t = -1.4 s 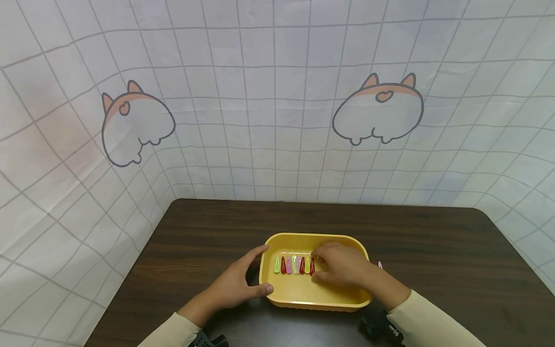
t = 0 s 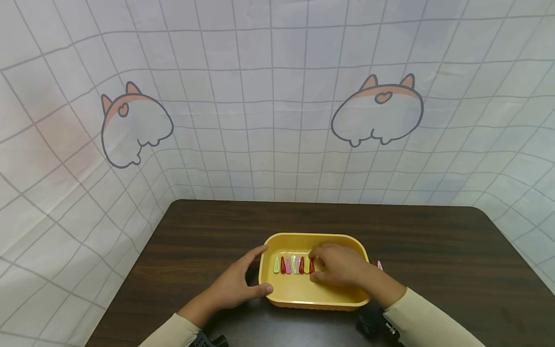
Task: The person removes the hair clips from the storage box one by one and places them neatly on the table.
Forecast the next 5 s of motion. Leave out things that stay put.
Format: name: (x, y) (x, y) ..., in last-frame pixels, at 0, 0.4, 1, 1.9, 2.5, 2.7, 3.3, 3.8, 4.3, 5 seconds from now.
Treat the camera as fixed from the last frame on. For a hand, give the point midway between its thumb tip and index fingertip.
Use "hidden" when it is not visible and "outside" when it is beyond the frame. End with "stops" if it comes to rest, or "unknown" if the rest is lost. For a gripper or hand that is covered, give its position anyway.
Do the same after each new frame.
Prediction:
red hair clip: (312, 266) (313, 266) (316, 260) (323, 255) (331, 253) (336, 251) (348, 248) (358, 249) (367, 250) (377, 253)
right hand: (309, 265) (311, 265) (312, 259) (319, 253) (327, 251) (331, 249) (342, 245) (352, 246) (361, 247) (370, 249)

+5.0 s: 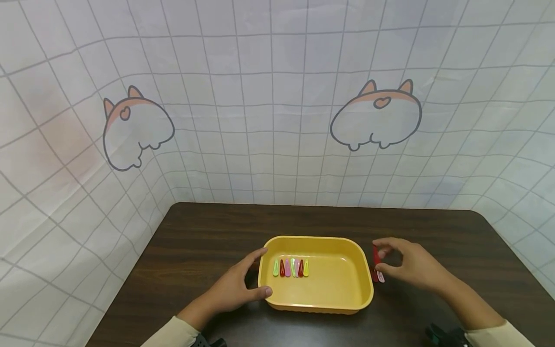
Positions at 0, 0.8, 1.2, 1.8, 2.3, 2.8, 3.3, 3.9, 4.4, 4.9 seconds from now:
red hair clip: (376, 255) (383, 260) (385, 265) (387, 271) stops
right hand: (369, 252) (375, 256) (376, 261) (378, 267) (378, 268) (377, 269) (378, 270) (373, 251) (359, 250) (349, 252)

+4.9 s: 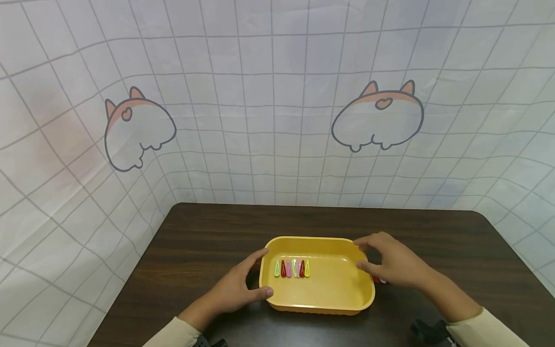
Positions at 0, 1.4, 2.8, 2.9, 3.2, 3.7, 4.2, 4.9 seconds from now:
right hand: (351, 252) (329, 257) (313, 258) (312, 259) (310, 259) (306, 261) stops

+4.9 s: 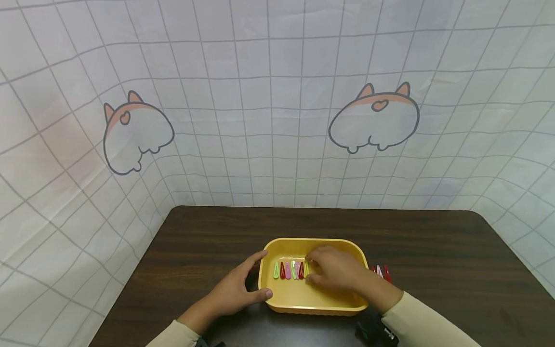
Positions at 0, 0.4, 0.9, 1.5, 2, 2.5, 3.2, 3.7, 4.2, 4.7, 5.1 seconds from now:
yellow hair clip: (306, 270) (306, 270) (306, 270) (307, 270) (308, 270) (311, 266) (318, 260) (327, 257) (336, 256) (345, 256) (354, 255)
right hand: (305, 266) (304, 267) (304, 267) (304, 268) (306, 267) (308, 262) (314, 256) (322, 255) (332, 253) (340, 252) (347, 252)

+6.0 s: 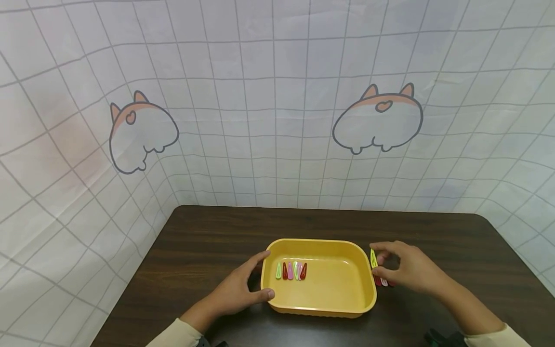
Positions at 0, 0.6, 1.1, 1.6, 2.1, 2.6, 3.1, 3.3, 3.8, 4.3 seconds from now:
yellow hair clip: (374, 259) (382, 262) (389, 266) (394, 268) (397, 270) (397, 274) stops
right hand: (366, 255) (374, 258) (381, 261) (385, 264) (388, 267) (388, 269) (387, 273) (386, 273) (386, 274) (383, 255)

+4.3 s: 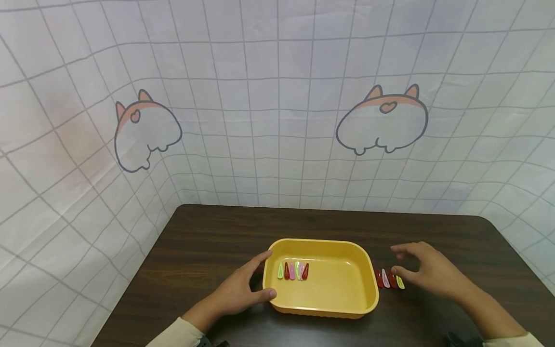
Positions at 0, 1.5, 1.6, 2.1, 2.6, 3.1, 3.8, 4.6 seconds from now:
right hand: (385, 257) (347, 254) (345, 255) (335, 255) (328, 258) (321, 262) (311, 264) (308, 268)

